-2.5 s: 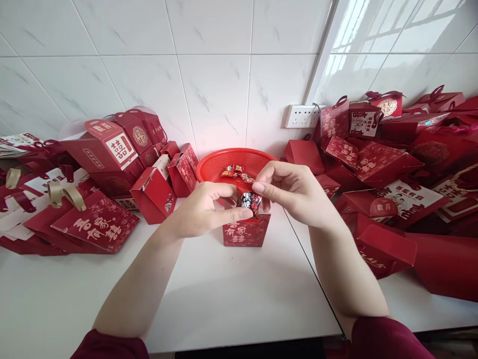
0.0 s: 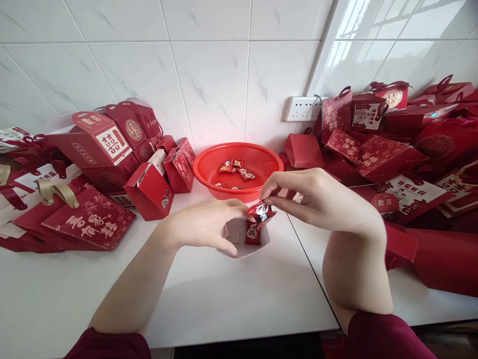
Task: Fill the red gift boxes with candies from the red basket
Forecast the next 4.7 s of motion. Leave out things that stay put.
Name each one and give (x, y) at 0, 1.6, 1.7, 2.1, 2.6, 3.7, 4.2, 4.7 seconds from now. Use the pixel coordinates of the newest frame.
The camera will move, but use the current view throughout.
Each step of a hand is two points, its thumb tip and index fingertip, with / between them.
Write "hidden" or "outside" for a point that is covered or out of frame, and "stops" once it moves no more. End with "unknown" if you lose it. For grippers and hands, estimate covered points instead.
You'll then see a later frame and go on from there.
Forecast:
red floral gift box: (246, 234) hidden (236, 228) (239, 201) (245, 215) (244, 227) (243, 220) (243, 231)
shiny dark red square candy packet: (261, 212) (266, 200) (264, 201) (257, 221) (270, 227) (243, 222) (238, 226) (233, 230)
right hand: (272, 200)/(265, 203) (281, 190)/(277, 191) (279, 189)/(275, 191) (280, 222)/(265, 226) (284, 216)/(280, 225) (254, 208)/(257, 212) (255, 197)/(246, 198) (276, 167)/(271, 168)

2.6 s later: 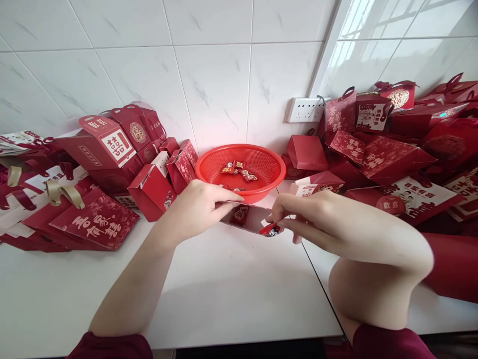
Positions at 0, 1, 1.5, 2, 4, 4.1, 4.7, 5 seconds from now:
red floral gift box: (246, 217) (246, 229) (245, 223) (245, 233) (242, 229) (243, 232) (240, 218) (242, 226)
shiny dark red square candy packet: (271, 229) (245, 224) (244, 235) (244, 248) stops
red rectangular candy packet with white label: hidden hidden hidden hidden hidden hidden (256, 173) (250, 184)
left hand: (235, 201)/(248, 203) (235, 236)/(249, 222) (243, 191)/(234, 209) (237, 215)/(214, 222) (236, 216)/(211, 218) (235, 220)/(210, 222) (236, 188)/(236, 193) (243, 188)/(239, 182)
right hand: (286, 219)/(281, 228) (256, 210)/(259, 214) (257, 199)/(248, 200) (278, 169)/(273, 170) unknown

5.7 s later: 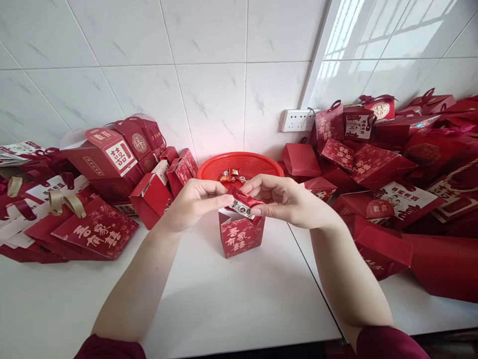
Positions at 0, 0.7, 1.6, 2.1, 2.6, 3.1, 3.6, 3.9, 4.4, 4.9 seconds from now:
red floral gift box: (242, 233) (242, 233) (243, 227) (255, 248) (257, 243) (252, 233) (251, 230) (249, 233) (237, 221) (236, 221)
red rectangular candy packet with white label: (243, 206) (244, 189) (263, 174) (289, 164) (288, 166) (314, 160) hidden hidden hidden hidden
left hand: (236, 197)/(231, 207) (239, 206)/(240, 180) (237, 205)/(236, 206) (243, 268)/(270, 246) (245, 260)/(273, 228) (246, 216)/(247, 213) (243, 216)/(244, 213) (242, 227)/(248, 196) (229, 203)/(227, 203) (230, 209)/(231, 203)
right hand: (254, 215)/(244, 197) (250, 201)/(245, 177) (268, 186)/(263, 167) (291, 179)/(291, 155) (287, 181)/(289, 158) (313, 177)/(346, 150) (265, 206)/(257, 201) (265, 226)/(254, 209) (251, 199)/(254, 203) (248, 204)/(244, 203)

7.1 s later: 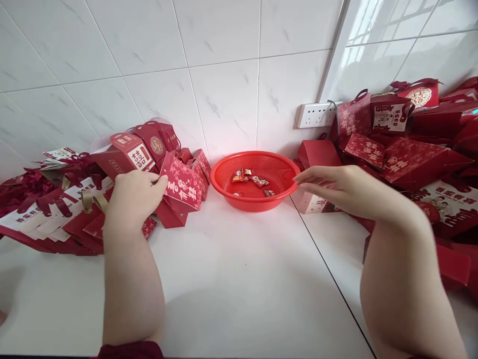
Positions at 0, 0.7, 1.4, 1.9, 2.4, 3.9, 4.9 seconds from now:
red floral gift box: (181, 182) (191, 199) (189, 189) stops
red and white gift box with cartoon couple: (317, 199) (317, 199) (332, 203) (281, 251) (260, 221) (264, 229) (255, 233)
left hand: (166, 180)/(163, 195) (185, 187)/(174, 189) (232, 204)/(233, 196) (249, 207)/(257, 210) unknown
right hand: (302, 187)/(296, 186) (341, 181)/(337, 182) (315, 195)/(323, 200) (277, 214)/(273, 209) (272, 219)/(270, 220) (277, 208)/(269, 217) unknown

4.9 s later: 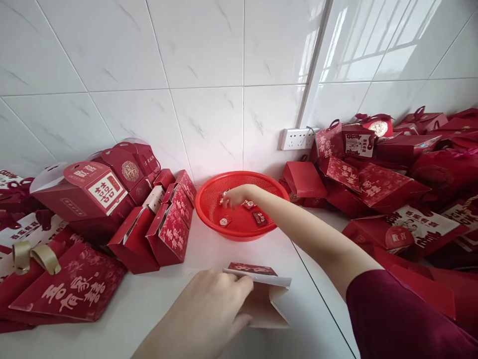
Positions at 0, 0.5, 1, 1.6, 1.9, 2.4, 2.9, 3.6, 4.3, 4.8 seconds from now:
red and white gift box with cartoon couple: (259, 296) (260, 292) stops
red candy packet with round white label: (223, 221) (223, 221) (231, 219) (255, 258) (264, 280) (273, 286) (263, 256) (265, 243) (274, 252) (267, 249)
left hand: (243, 317)/(248, 309) (250, 309)/(251, 297) (258, 298)/(253, 295) (252, 263)/(236, 264) (271, 298)/(236, 303) (282, 308)/(257, 315) (254, 244)/(251, 269) (257, 248)/(249, 259) (267, 261)/(268, 265) (265, 262)/(256, 273)

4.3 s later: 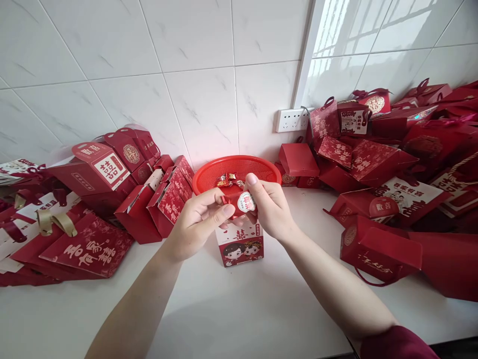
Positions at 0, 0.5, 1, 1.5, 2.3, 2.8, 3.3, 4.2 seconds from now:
red candy packet with round white label: (243, 201) (238, 201) (230, 198) (254, 188) (233, 195) (232, 201) (239, 198) (253, 200)
left hand: (235, 207)/(237, 212) (234, 209)/(228, 219) (227, 205)/(220, 215) (233, 215)/(238, 211) (221, 191)/(217, 212) (219, 194)/(214, 217) (226, 199)/(212, 217) (240, 256)/(240, 228)
right hand: (248, 175)/(251, 212) (240, 180)/(249, 208) (231, 194)/(235, 198) (251, 196)/(244, 182) (238, 181)/(246, 206) (239, 185)/(245, 213) (233, 205)/(229, 191) (257, 208)/(252, 201)

